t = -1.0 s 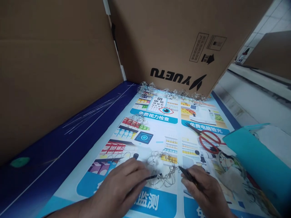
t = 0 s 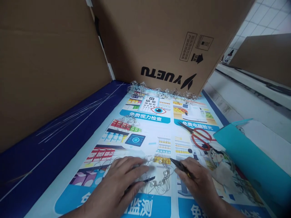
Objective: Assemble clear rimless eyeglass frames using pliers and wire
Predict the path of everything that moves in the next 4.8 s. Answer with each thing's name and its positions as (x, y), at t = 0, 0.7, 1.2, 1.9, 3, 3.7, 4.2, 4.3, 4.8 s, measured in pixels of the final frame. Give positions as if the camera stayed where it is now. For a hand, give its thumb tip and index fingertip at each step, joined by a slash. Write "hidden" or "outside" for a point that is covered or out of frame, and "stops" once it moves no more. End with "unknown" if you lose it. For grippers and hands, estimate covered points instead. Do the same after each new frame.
black and yellow pliers: (181, 167) (175, 170) (173, 170) (173, 171) (180, 168) stops
clear beaded wire frame: (157, 174) (157, 180) (157, 181) (156, 183) (160, 182) (152, 179) stops
left hand: (141, 180)/(151, 168) (140, 190)/(148, 172) (140, 189)/(148, 172) (141, 187)/(141, 177) (146, 174)/(149, 165) (141, 168)/(147, 157) (147, 165)/(148, 158) (147, 165)/(149, 159) (144, 163)/(148, 162)
right hand: (177, 168)/(180, 171) (174, 173)/(175, 169) (172, 175)/(173, 171) (173, 175)/(172, 169) (176, 171)/(177, 170) stops

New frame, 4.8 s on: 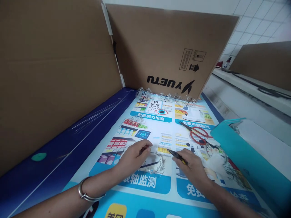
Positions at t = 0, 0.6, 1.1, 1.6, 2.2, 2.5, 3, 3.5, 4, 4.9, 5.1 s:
black and yellow pliers: (177, 156) (172, 151) (170, 151) (174, 151) (174, 147) (172, 146) (171, 145) (166, 152) (170, 151) (168, 158) (167, 158)
left hand: (149, 148)/(153, 149) (149, 153)/(152, 152) (148, 155)/(152, 151) (147, 148)/(152, 144) (150, 144)/(154, 142) (153, 149)/(156, 145) (156, 151)/(156, 154) (157, 155)/(156, 163) (154, 153)/(156, 157) (157, 158)/(157, 160) (156, 157)/(157, 161)
right hand: (175, 158)/(175, 158) (178, 153)/(177, 152) (181, 156)/(177, 153) (180, 153)/(181, 154) (183, 148)/(182, 149) (176, 150)/(179, 145) (178, 148)/(177, 147) (174, 154)/(171, 150) (172, 155)/(170, 152) (167, 162)/(164, 161) (166, 163)/(164, 162)

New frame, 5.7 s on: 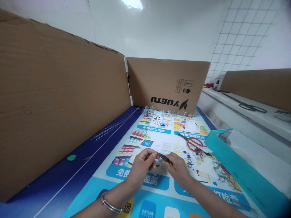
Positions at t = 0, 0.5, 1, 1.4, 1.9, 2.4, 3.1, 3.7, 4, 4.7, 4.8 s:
left hand: (156, 153)/(157, 157) (156, 154)/(157, 156) (154, 154)/(158, 154) (152, 152)/(155, 152) (153, 154)/(157, 152) (155, 154)/(157, 151) (157, 154)/(155, 156) (156, 156)/(156, 154) stops

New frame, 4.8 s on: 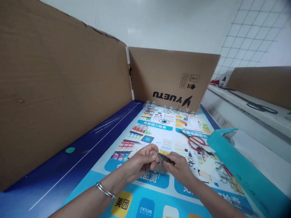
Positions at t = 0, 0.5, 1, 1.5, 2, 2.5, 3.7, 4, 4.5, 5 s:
left hand: (158, 155)/(158, 152) (158, 156)/(158, 153) (150, 146)/(150, 149) (146, 154)/(146, 154) (144, 156)/(145, 157) (147, 165)/(148, 168) (152, 158)/(154, 152) (153, 159)/(157, 155) (150, 158)/(155, 154) (151, 157)/(160, 150)
right hand: (165, 162)/(164, 165) (164, 163)/(165, 167) (169, 160)/(169, 160) (171, 160)/(170, 160) (172, 161)/(170, 160) (171, 160)/(169, 159) stops

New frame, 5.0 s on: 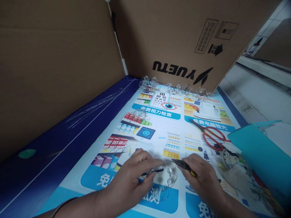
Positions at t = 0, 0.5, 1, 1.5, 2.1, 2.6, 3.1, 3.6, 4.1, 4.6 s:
black and yellow pliers: (183, 165) (182, 165) (181, 166) (180, 167) (179, 167) (179, 166) (177, 165) stops
left hand: (152, 171)/(166, 162) (151, 169)/(160, 163) (152, 169)/(161, 161) (151, 170)/(159, 162) (151, 169)/(157, 161) (153, 171)/(159, 163) (154, 174)/(160, 165) (153, 174)/(161, 165) (154, 174)/(161, 166) (154, 174)/(161, 168)

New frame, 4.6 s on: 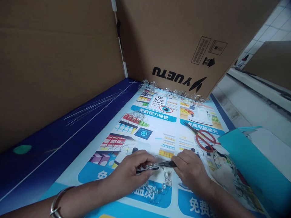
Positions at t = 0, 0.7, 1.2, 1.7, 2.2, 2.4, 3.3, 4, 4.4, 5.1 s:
left hand: (150, 171)/(157, 165) (149, 171)/(160, 165) (150, 171)/(158, 166) (149, 170)/(158, 166) (151, 171)/(158, 165) (150, 169)/(157, 164) (154, 163)/(161, 161) (154, 164)/(160, 163) (153, 164)/(159, 164) (155, 165)/(159, 165)

